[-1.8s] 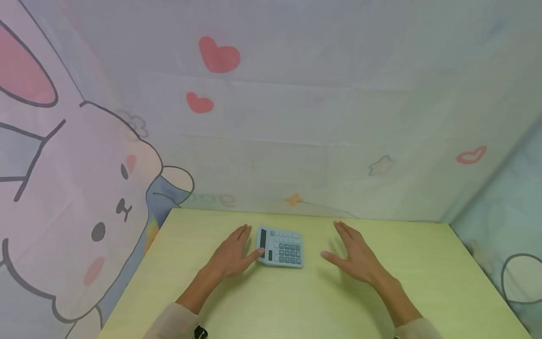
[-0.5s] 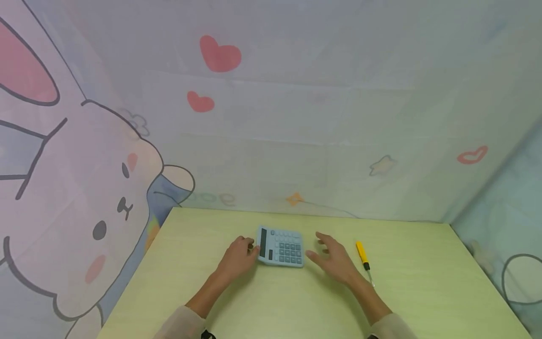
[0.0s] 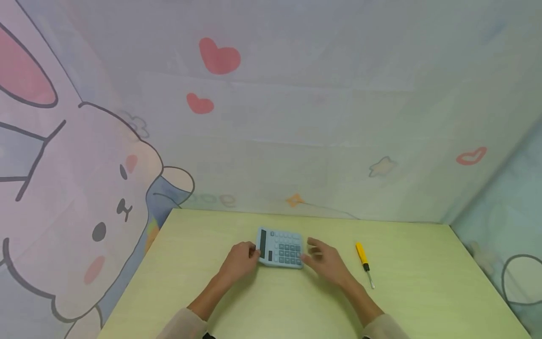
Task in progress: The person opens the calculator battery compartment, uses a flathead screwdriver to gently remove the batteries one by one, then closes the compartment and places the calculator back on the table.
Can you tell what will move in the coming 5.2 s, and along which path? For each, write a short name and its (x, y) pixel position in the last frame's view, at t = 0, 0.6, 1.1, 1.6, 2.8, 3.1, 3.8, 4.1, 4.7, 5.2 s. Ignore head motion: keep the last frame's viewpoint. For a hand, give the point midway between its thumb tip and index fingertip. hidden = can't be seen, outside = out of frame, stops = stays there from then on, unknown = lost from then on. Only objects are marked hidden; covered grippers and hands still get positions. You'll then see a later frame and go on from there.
light blue calculator: (280, 248) (280, 247) (281, 247) (287, 238) (300, 236) (301, 237) (302, 242) (305, 242) (302, 243) (301, 242)
left hand: (257, 246) (257, 247) (258, 244) (265, 236) (282, 237) (284, 240) (286, 244) (286, 244) (280, 238) (279, 239)
right hand: (301, 243) (296, 244) (300, 239) (308, 233) (317, 224) (317, 223) (318, 223) (319, 225) (316, 224) (313, 227)

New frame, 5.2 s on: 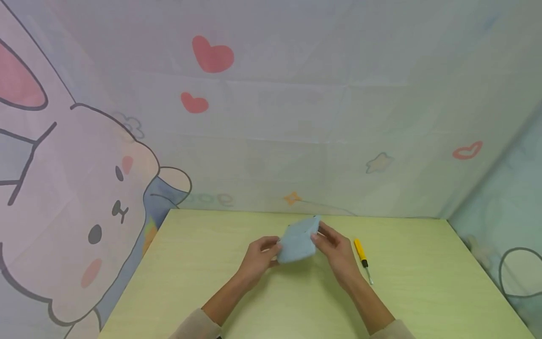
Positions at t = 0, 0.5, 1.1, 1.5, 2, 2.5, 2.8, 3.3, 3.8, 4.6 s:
light blue calculator: (299, 240) (296, 239) (295, 242) (296, 246) (293, 251) stops
right hand: (311, 225) (309, 229) (310, 235) (311, 242) (308, 246) stops

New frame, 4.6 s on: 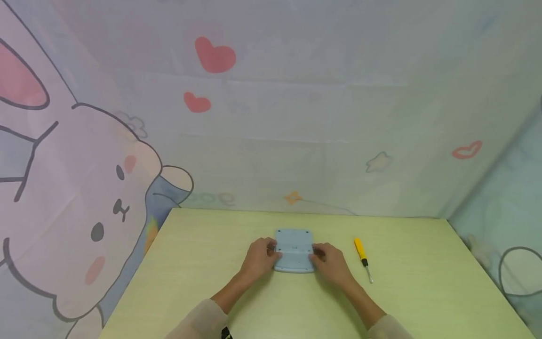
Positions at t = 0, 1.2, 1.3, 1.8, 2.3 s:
left hand: (276, 244) (286, 242) (287, 241) stops
right hand: (308, 246) (300, 243) (298, 243) (292, 240) (289, 242)

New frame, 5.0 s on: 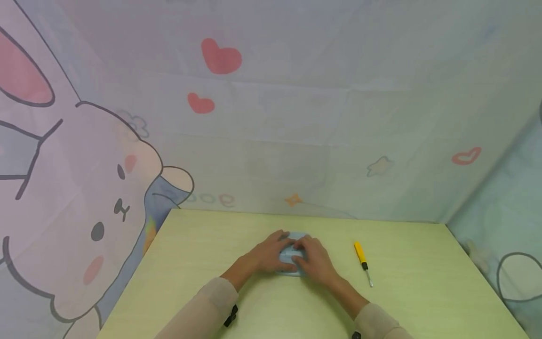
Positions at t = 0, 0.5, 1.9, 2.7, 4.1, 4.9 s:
small light blue battery cover: (292, 253) (292, 254) (292, 253) (293, 252) (298, 248) (304, 248)
right hand: (291, 248) (291, 248) (289, 248) (290, 246) (296, 245) (302, 245)

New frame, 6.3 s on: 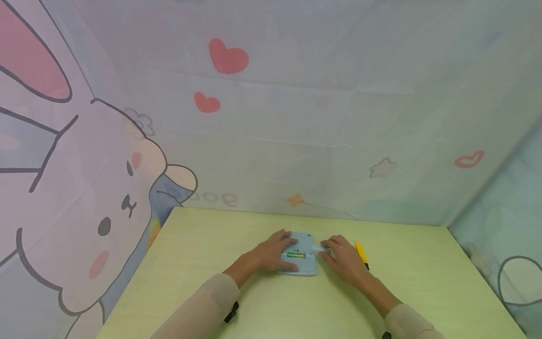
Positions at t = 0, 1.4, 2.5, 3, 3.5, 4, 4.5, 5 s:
small light blue battery cover: (321, 249) (327, 255) (328, 259) stops
right hand: (316, 245) (323, 249) (323, 253) (323, 253) (323, 253) (326, 250) (332, 249) (338, 248)

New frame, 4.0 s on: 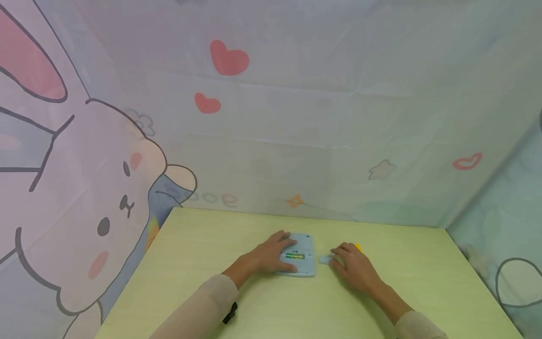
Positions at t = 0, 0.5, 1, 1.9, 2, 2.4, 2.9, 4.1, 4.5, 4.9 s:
right hand: (325, 251) (331, 250) (337, 249) (348, 248) (349, 248) (352, 250) (351, 252) (356, 250) (353, 246) (352, 244)

